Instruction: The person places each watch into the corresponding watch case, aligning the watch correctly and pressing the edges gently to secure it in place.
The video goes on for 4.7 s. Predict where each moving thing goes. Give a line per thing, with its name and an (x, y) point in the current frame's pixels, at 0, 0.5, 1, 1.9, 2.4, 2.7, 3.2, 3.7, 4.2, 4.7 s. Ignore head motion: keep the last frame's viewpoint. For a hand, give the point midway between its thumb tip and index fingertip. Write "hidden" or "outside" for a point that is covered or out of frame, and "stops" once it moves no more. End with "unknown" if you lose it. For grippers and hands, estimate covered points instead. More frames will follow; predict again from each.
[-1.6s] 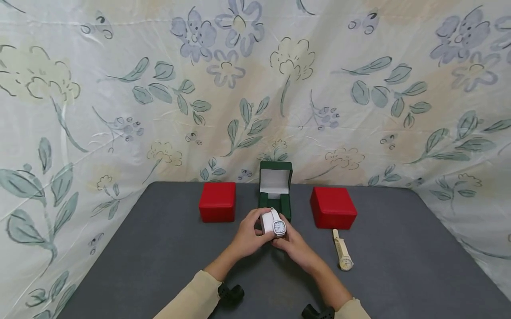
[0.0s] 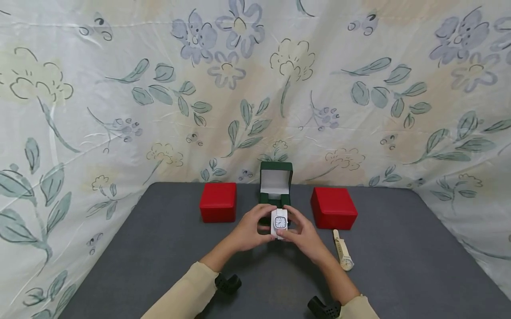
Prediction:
white square-faced watch: (280, 222) (278, 206) (275, 198) (275, 201) (276, 205) stops
white watch cushion: (274, 222) (272, 207) (271, 203) (272, 207) stops
left hand: (278, 223) (276, 206) (275, 201) (273, 205) (266, 193) (261, 172) (265, 168) (264, 171) stops
right hand: (283, 219) (284, 210) (282, 205) (281, 207) (285, 208) (286, 208) (287, 207) (288, 195) (292, 172) (290, 178)

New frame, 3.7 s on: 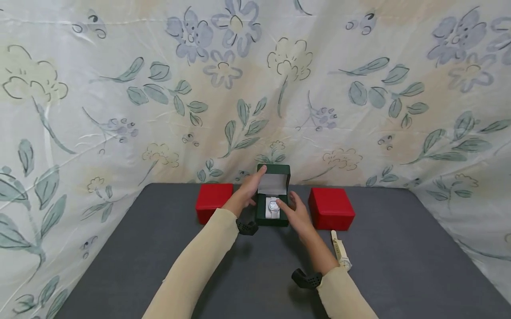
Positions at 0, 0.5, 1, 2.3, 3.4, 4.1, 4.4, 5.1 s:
green watch box: (273, 196) (273, 196) (273, 198) (272, 203) stops
left hand: (261, 171) (262, 174) (261, 175) (261, 183) (262, 189) (262, 195) (262, 195) (280, 184)
right hand: (286, 195) (289, 173) (287, 179) (289, 186) (289, 193) (290, 199) (290, 197) (307, 179)

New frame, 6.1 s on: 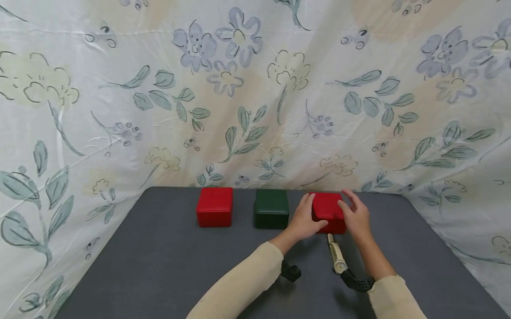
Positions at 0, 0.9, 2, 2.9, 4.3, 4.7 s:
red watch box: (329, 213) (331, 210) (326, 201) stops
white watch cushion: hidden hidden (328, 215) (329, 217) (329, 216) (321, 227)
left hand: (323, 207) (323, 205) (323, 208) (330, 218) (332, 215) (324, 224)
right hand: (344, 195) (338, 216) (335, 214) (337, 217) (340, 217) (345, 220)

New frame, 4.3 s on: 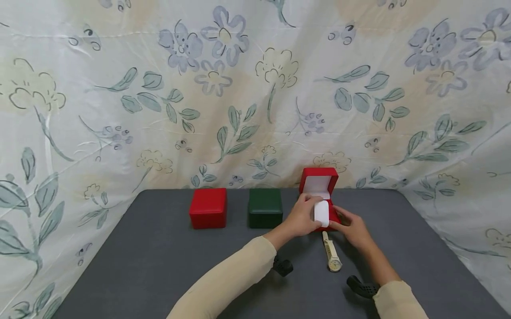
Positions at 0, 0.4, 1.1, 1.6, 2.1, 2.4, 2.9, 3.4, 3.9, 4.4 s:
cream round-faced watch: (332, 255) (332, 255) (332, 255) (331, 255) (330, 250) (330, 247) (321, 244) (309, 225) (300, 217) (311, 224)
white watch cushion: (322, 214) (314, 224) (304, 237) (306, 242) (311, 251) (311, 249) (309, 244) (300, 227) (291, 219) (303, 228)
left hand: (325, 212) (317, 222) (308, 235) (309, 240) (314, 249) (315, 247) (313, 241) (306, 225) (299, 217) (306, 225)
right hand: (333, 214) (339, 217) (335, 247) (333, 251) (333, 242) (330, 236) (318, 233) (318, 227) (308, 237) (313, 226)

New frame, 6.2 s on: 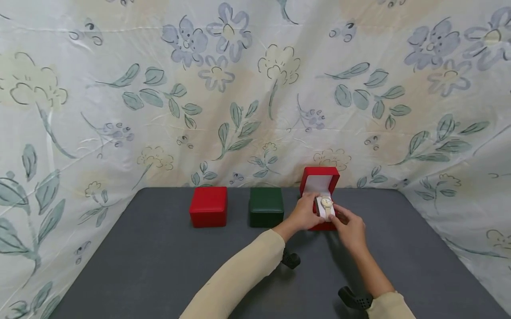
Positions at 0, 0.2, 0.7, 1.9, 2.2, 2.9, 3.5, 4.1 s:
left hand: (326, 206) (325, 209) (322, 207) (319, 201) (308, 182) (310, 176) (311, 183) (312, 190)
right hand: (335, 210) (335, 212) (332, 208) (329, 209) (332, 211) (333, 210) (342, 184) (342, 193)

